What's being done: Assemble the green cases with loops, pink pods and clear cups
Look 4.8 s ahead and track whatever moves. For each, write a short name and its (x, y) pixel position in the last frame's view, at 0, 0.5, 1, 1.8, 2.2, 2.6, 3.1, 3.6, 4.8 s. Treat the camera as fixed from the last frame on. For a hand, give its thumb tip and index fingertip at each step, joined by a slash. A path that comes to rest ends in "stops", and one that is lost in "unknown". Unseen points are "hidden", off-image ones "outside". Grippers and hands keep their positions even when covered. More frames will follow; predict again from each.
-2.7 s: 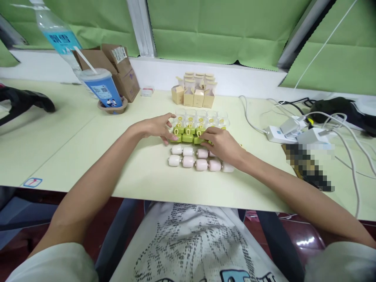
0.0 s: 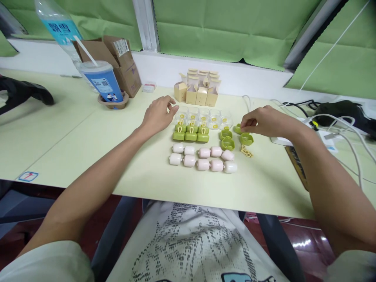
green case: (239, 128) (240, 128) (240, 128) (240, 128) (252, 110) (206, 129) (194, 118) (202, 119) (217, 140)
yellow loop: hidden hidden hidden hidden hidden hidden (246, 150) (239, 132) (226, 132)
left hand: (176, 107)/(175, 106) (179, 111)/(182, 113) (189, 119)/(192, 120) (188, 118)/(191, 120) (199, 121)/(199, 118) (206, 129)/(199, 133) (203, 121)/(199, 112) (211, 129)/(216, 107) (215, 156)/(217, 125)
right hand: (243, 130)/(241, 133) (232, 150)/(234, 151) (248, 137)/(243, 137) (245, 125)/(242, 123) (251, 116)/(250, 116) (242, 128)/(239, 129) (247, 149)/(242, 150) (236, 137)/(241, 131) (234, 140)/(227, 144)

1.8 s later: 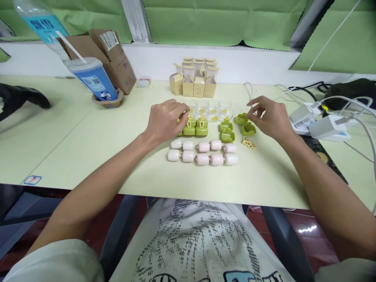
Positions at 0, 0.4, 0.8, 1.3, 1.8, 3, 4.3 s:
green case: (241, 119) (251, 98) (202, 123) (188, 112) (197, 112) (214, 134) (214, 142)
yellow loop: hidden hidden hidden (247, 142) (237, 124) (222, 124) (200, 144)
left hand: (184, 113)/(187, 114) (195, 115)/(195, 111) (201, 122)/(195, 128) (199, 114)/(194, 105) (207, 122)/(211, 98) (212, 151)/(214, 118) (217, 151)/(222, 135)
right hand: (245, 116)/(242, 114) (250, 105)/(250, 105) (240, 119)/(237, 120) (248, 141)/(243, 142) (234, 129)/(239, 123) (232, 133)/(224, 138) (223, 150)/(216, 156)

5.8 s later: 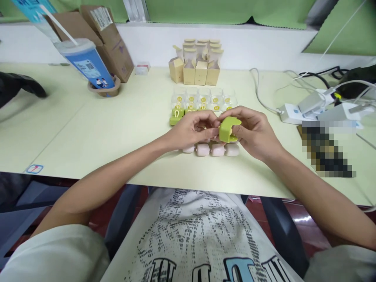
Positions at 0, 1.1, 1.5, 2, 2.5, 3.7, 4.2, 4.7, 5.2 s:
green case: (229, 129) (223, 127) (228, 126) (211, 110) hidden (216, 109) (214, 112) stops
yellow loop: (216, 130) (211, 123) hidden hidden hidden hidden hidden hidden hidden
left hand: (229, 134)/(217, 131) (216, 119)/(209, 120) (217, 113)/(206, 117) (166, 95)/(165, 95) (170, 100)/(170, 98) (169, 107)/(171, 102) stops
right hand: (225, 127)/(218, 120) (223, 129)/(223, 115) (223, 124)/(229, 114) (229, 94)/(226, 96) (221, 123)/(216, 113) (225, 110)/(219, 112) (228, 108)/(218, 113) (226, 108)/(219, 111) (222, 110)/(217, 114)

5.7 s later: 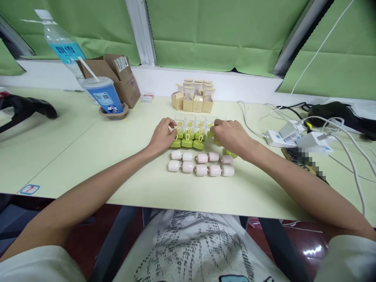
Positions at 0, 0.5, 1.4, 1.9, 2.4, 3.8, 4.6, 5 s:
left hand: (174, 130)/(175, 127) (174, 130)/(175, 128) (176, 128)/(173, 123) (178, 143)/(175, 120) (175, 126)/(172, 119) (175, 120)/(175, 117) (168, 113)/(167, 117) (168, 114)/(167, 116)
right hand: (220, 132)/(217, 136) (221, 136)/(218, 137) (208, 135)/(208, 133) (203, 143)/(202, 144) (214, 127)/(211, 130) (248, 135)/(243, 135) (240, 148)/(240, 149) (228, 139)/(226, 141)

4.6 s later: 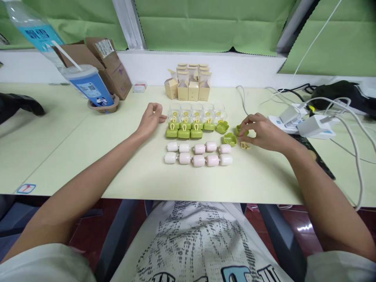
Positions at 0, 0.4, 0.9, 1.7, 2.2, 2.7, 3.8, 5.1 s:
green case: (222, 127) (222, 127) (222, 127) (221, 129) (229, 129) (221, 119) (200, 142) (203, 155)
left hand: (162, 103)/(161, 108) (162, 104)/(161, 107) (160, 104)/(161, 104) (165, 106)/(165, 106) (163, 105)/(163, 105) (195, 137)/(195, 110) (209, 156)/(211, 135) (210, 165)/(218, 144)
right hand: (240, 137)/(240, 137) (226, 128)/(224, 130) (228, 128)/(225, 129) (222, 129)/(218, 129) (226, 130)/(221, 127) (229, 129)/(224, 124) (215, 151)/(219, 150) (209, 157)/(205, 163)

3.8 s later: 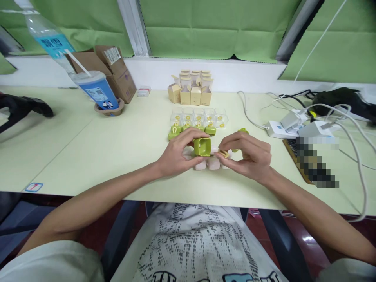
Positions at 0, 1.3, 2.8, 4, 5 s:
green case: (202, 146) (205, 158) (211, 154) (214, 161) (214, 137)
yellow loop: (223, 154) hidden (209, 152) (208, 153) (211, 138)
left hand: (211, 160)/(213, 139) (212, 168)/(220, 149) (209, 157)/(224, 143) (212, 148)/(203, 151) unknown
right hand: (217, 155)/(221, 154) (211, 161)/(207, 167) (208, 163)/(212, 149) (212, 163)/(215, 153) (220, 139)/(214, 136)

